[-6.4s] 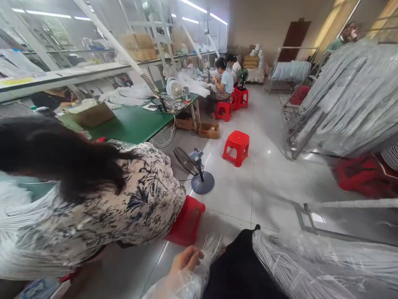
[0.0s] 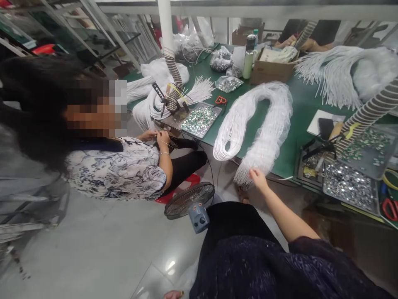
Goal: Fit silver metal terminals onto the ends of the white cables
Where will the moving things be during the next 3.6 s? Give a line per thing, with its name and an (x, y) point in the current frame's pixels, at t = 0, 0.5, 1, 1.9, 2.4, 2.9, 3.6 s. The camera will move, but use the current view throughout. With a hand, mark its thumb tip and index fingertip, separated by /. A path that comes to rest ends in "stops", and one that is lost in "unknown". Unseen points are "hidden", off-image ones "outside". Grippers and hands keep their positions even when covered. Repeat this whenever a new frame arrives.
white cable bundle in plastic wrap: (264, 112) (267, 115) (267, 115) (266, 121) (273, 124) (279, 124) (267, 130)
white cable bundle in plastic wrap: hidden (186, 292) outside (210, 272) (208, 257) (219, 244) hidden
right hand: (249, 169)/(249, 168) (247, 210)/(247, 210) (260, 224)/(259, 223) (253, 178)/(254, 174) (260, 181)/(258, 181) (280, 186)/(275, 179) (288, 196)/(280, 193)

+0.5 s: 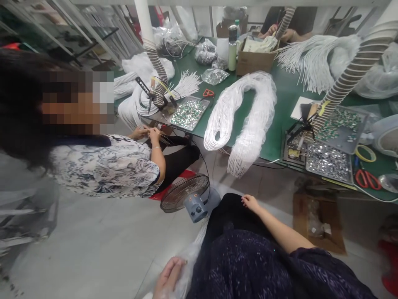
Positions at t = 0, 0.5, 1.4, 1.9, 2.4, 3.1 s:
white cable bundle in plastic wrap: (252, 104) (252, 104) (252, 111) (258, 111) (262, 111) (253, 118)
white cable bundle in plastic wrap: (183, 270) outside (205, 248) (202, 236) (211, 222) hidden
left hand: (181, 259)/(183, 267) (230, 253)/(225, 259) (272, 210)/(268, 213) (255, 183)/(249, 178) (263, 169)/(259, 169) unknown
right hand: (240, 196)/(240, 196) (252, 206)/(251, 206) (244, 165)/(245, 162) (250, 167)/(248, 167) (264, 165)/(261, 160) (276, 178)/(269, 176)

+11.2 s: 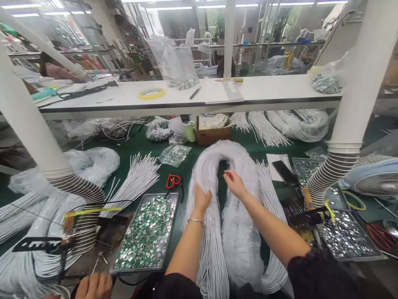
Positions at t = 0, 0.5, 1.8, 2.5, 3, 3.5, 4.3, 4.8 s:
white cable bundle in plastic wrap: (227, 183) (236, 188) (250, 201) (248, 195) (248, 196) (246, 195) (245, 192) (245, 197)
left hand: (209, 187)/(204, 181) (236, 252)/(227, 236) (254, 238)/(257, 243) (240, 260)/(234, 254) (250, 279)/(244, 268) (249, 268)/(239, 255) (248, 256)/(242, 254) (240, 264)/(235, 262)
right hand: (223, 172)/(223, 173) (264, 272)/(261, 281) (250, 252)/(250, 250) (286, 278)/(281, 277) unknown

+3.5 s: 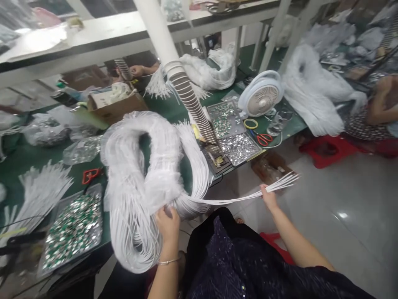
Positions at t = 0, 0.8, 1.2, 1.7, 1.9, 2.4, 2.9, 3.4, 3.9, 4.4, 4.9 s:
white cable bundle in plastic wrap: (159, 158) (159, 156) (162, 160) (160, 160) (161, 160) (162, 161) (149, 165) (126, 176) (129, 180) (132, 178) (123, 189)
left hand: (172, 208)/(167, 204) (175, 200)/(172, 202) (171, 209)/(170, 210) unknown

